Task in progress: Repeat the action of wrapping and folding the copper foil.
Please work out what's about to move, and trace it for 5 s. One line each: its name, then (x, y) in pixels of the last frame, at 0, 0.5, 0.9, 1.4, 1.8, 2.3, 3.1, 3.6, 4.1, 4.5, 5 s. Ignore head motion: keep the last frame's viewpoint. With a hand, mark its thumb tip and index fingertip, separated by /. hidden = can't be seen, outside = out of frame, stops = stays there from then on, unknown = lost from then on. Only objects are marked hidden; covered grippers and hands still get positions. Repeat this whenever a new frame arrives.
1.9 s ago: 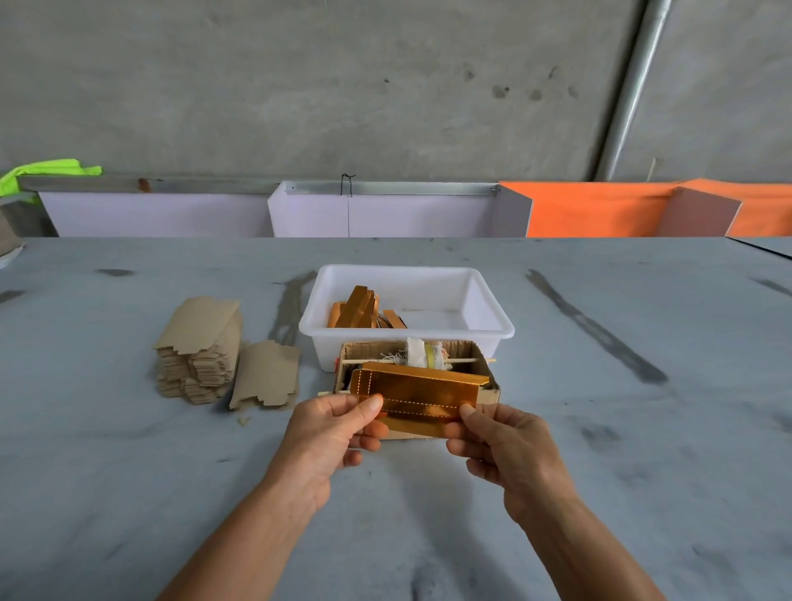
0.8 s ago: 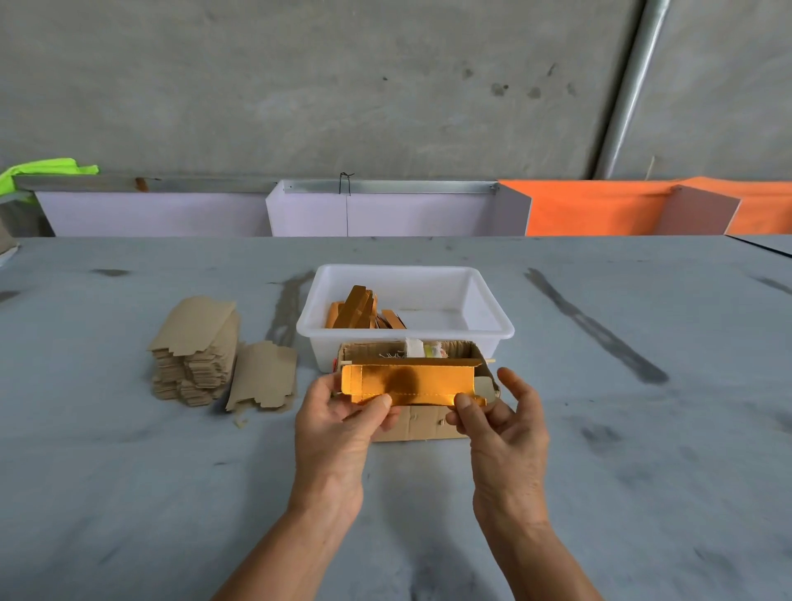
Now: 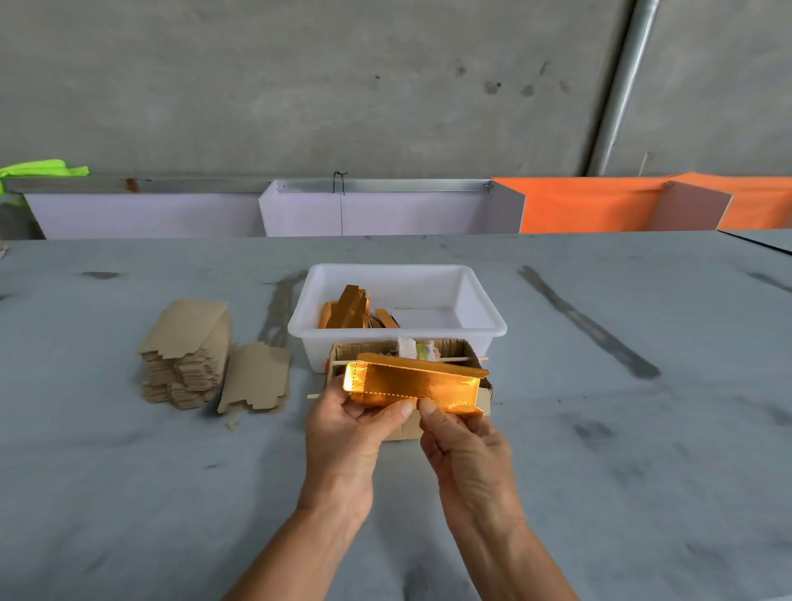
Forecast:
copper foil box blank: (413, 384) (406, 383) (402, 384) (412, 383) (414, 389) (410, 387) (421, 401) (413, 424) (408, 431) (408, 431) (428, 428)
left hand: (409, 402)/(387, 368) (406, 399)/(387, 380) (376, 390)/(377, 380) (385, 397)/(380, 389) (377, 399)/(379, 387) (359, 392)/(371, 378) (376, 381)/(392, 395) (395, 427)/(394, 425) (404, 446)/(401, 431) (409, 447)/(402, 438) (418, 475)/(420, 428)
right hand: (419, 406)/(426, 389) (411, 403)/(424, 404) (431, 407)/(428, 407) (442, 406)/(438, 404) (426, 407)/(431, 403) (447, 402)/(440, 405) (432, 413)/(421, 407) (422, 430)/(411, 414) (420, 441)/(402, 433) (415, 435)/(403, 449) (433, 428)/(432, 440)

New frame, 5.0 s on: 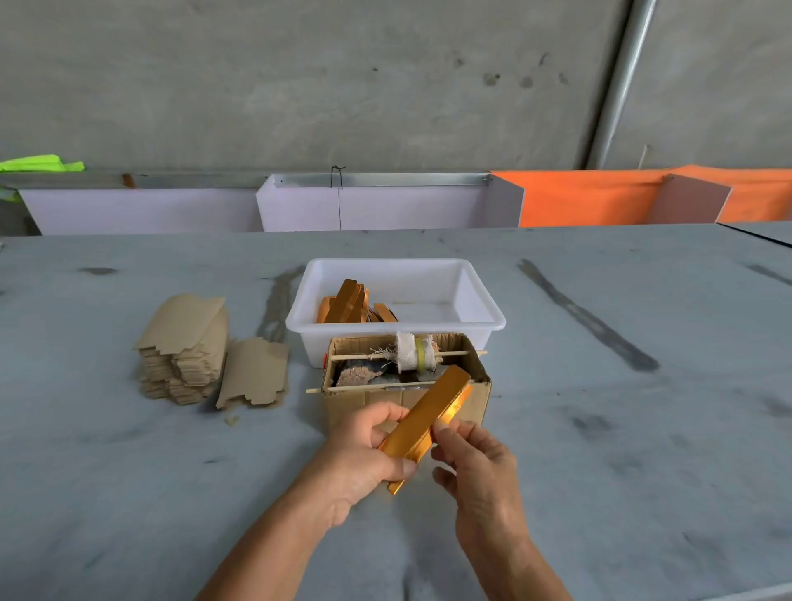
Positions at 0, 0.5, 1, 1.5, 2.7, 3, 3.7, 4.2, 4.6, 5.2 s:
copper foil box blank: (427, 421) (426, 407) (402, 415) (387, 417) (390, 415) (393, 408) (392, 406) (390, 406) (384, 409) (376, 408)
left hand: (417, 468)/(419, 421) (389, 422)/(381, 394) (409, 431)/(403, 427) (394, 431)/(386, 430) (397, 427)/(387, 422) (399, 419)/(386, 414) (402, 414)/(384, 411) (402, 416)/(386, 410) (394, 422)/(388, 417) (393, 419)/(389, 413)
right hand: (432, 421)/(431, 434) (457, 411)/(453, 416) (433, 424)/(420, 430) (444, 353)/(440, 359) (428, 360)/(436, 355) (436, 351)/(437, 348) (419, 389)/(429, 372) (422, 403)/(429, 395) (434, 420)/(422, 410) (393, 435)/(390, 418)

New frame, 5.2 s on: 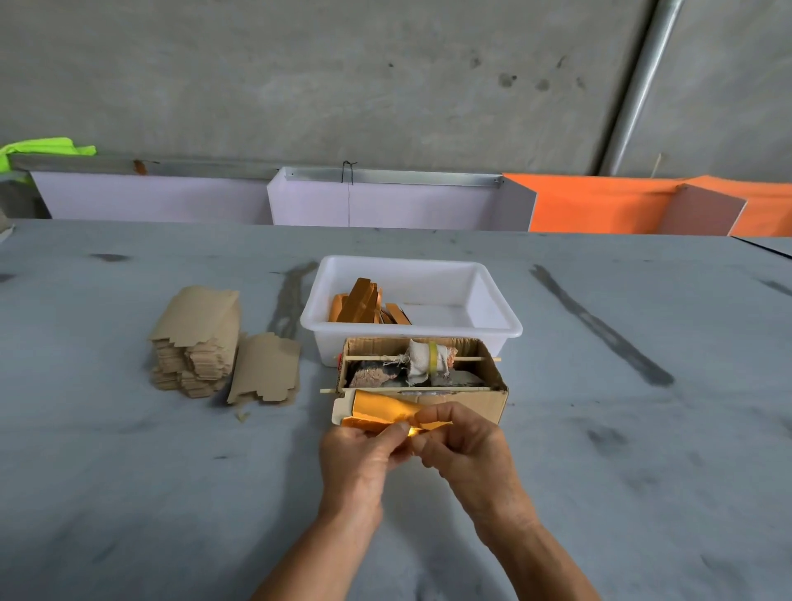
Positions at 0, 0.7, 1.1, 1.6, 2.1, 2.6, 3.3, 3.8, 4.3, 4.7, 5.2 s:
right hand: (410, 442)/(409, 424) (407, 443)/(402, 419) (407, 433)/(410, 408) (408, 425)/(412, 415) (406, 440)/(401, 429) (409, 443)/(403, 423) (412, 432)/(407, 410) (421, 428)/(417, 421) (417, 428)/(404, 407) (417, 432)/(410, 414) (416, 434)/(409, 414)

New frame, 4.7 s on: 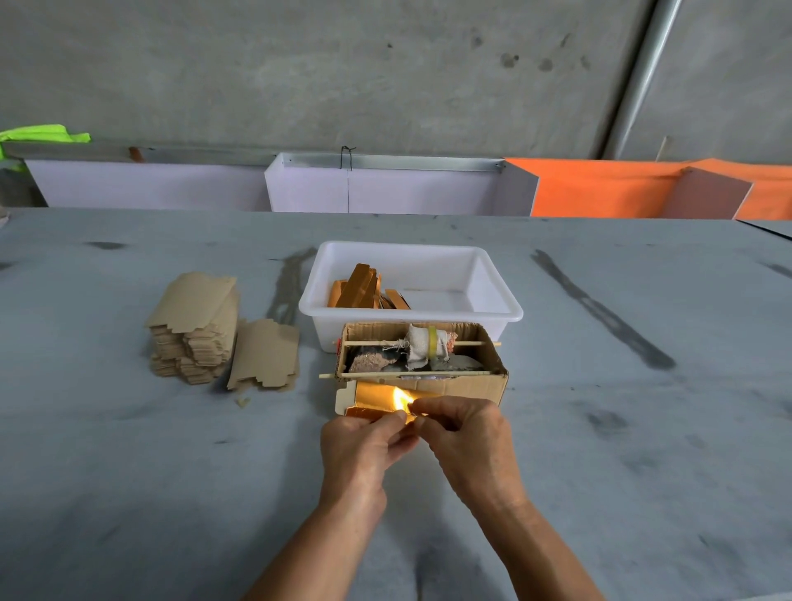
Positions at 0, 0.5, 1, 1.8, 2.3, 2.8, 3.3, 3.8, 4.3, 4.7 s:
copper foil box blank: (394, 400) (394, 399) (398, 397) (394, 420) (408, 404) (415, 415) (421, 419) (433, 431) (446, 429) (435, 404)
left hand: (406, 415)/(408, 417) (406, 413)/(407, 414) (407, 413)/(412, 412) (410, 416)/(401, 415) (408, 396)/(394, 394) (420, 408)/(406, 409) (426, 410)/(400, 406) (426, 423)/(413, 431) (425, 433)/(414, 427) (408, 410)/(398, 408)
right hand: (416, 415)/(409, 398) (416, 418)/(408, 398) (412, 423)/(400, 405) (415, 444)/(393, 423) (408, 433)/(432, 425) (421, 425)/(429, 422) (436, 449)/(429, 425) (432, 434)/(441, 430) (438, 417)/(454, 413) (446, 407)/(451, 419)

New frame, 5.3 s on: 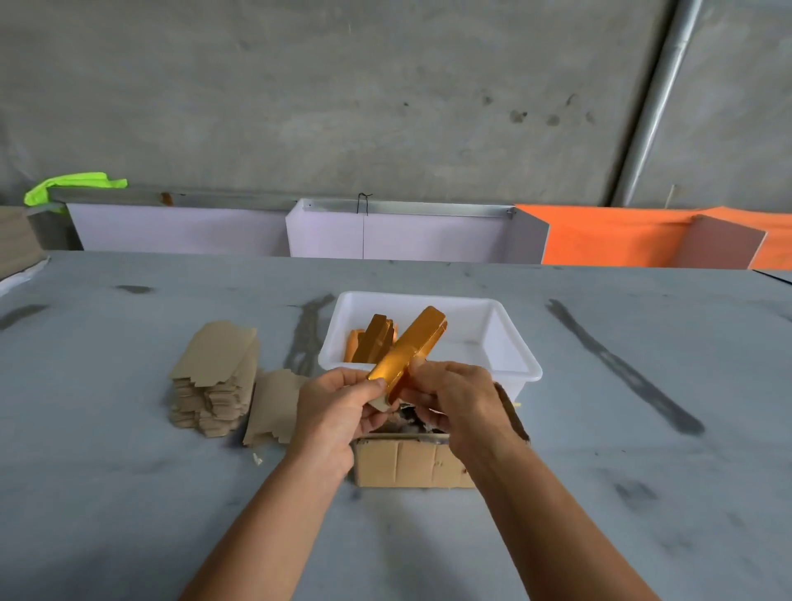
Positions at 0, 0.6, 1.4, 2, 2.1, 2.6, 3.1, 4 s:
copper foil box blank: (407, 354) (378, 310) (375, 339) stops
copper foil box blank with brown backing: (273, 405) (273, 405) (273, 405) (273, 405) (298, 406) (284, 417) (338, 443) (434, 509)
left hand: (385, 385)/(378, 381) (353, 330)/(361, 330) (291, 334)/(306, 325) (298, 363)/(309, 352) (300, 364)/(308, 355) (288, 380)/(296, 368) (322, 377)/(315, 404) (395, 459)/(400, 457)
right hand: (413, 360)/(409, 370) (383, 324)/(382, 320) (307, 395)/(299, 396) (284, 438)/(293, 417) (278, 439)/(279, 428) (266, 543)/(277, 520) (383, 450)/(393, 480) (474, 478)/(471, 480)

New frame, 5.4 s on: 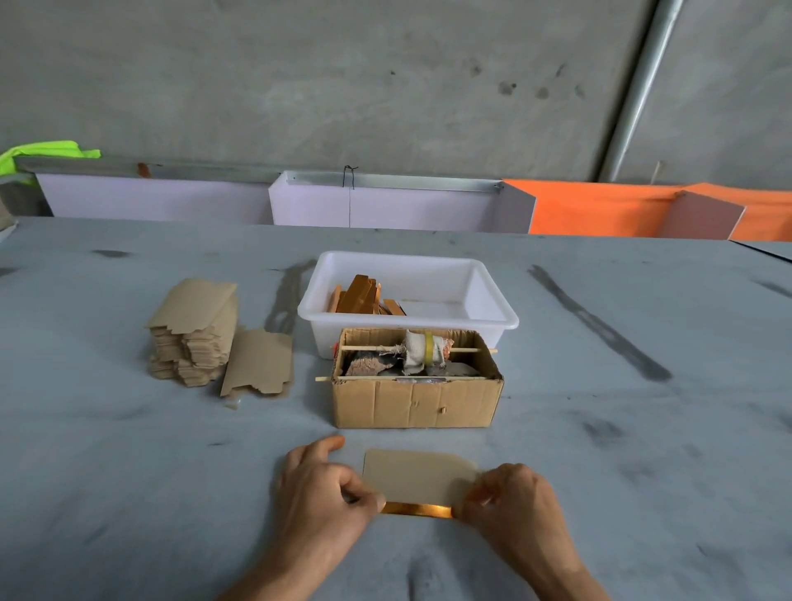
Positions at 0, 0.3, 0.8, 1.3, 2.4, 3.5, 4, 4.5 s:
copper foil box blank with brown backing: (420, 481) (417, 485) (424, 478) (418, 482) (389, 483) (392, 509) (385, 499) (392, 499)
left hand: (384, 491)/(373, 502) (383, 489)/(374, 490) (391, 524)/(398, 532) (371, 537)/(393, 529) (382, 448)/(381, 439) (394, 457)/(392, 442) (390, 453)/(395, 434) (382, 462)/(392, 440)
right hand: (460, 497)/(459, 503) (467, 505)/(458, 510) (424, 551)/(406, 540) (434, 463)/(446, 432) (419, 449)/(419, 452) (409, 456)/(404, 459) (402, 450)/(398, 464) (416, 449)/(411, 461)

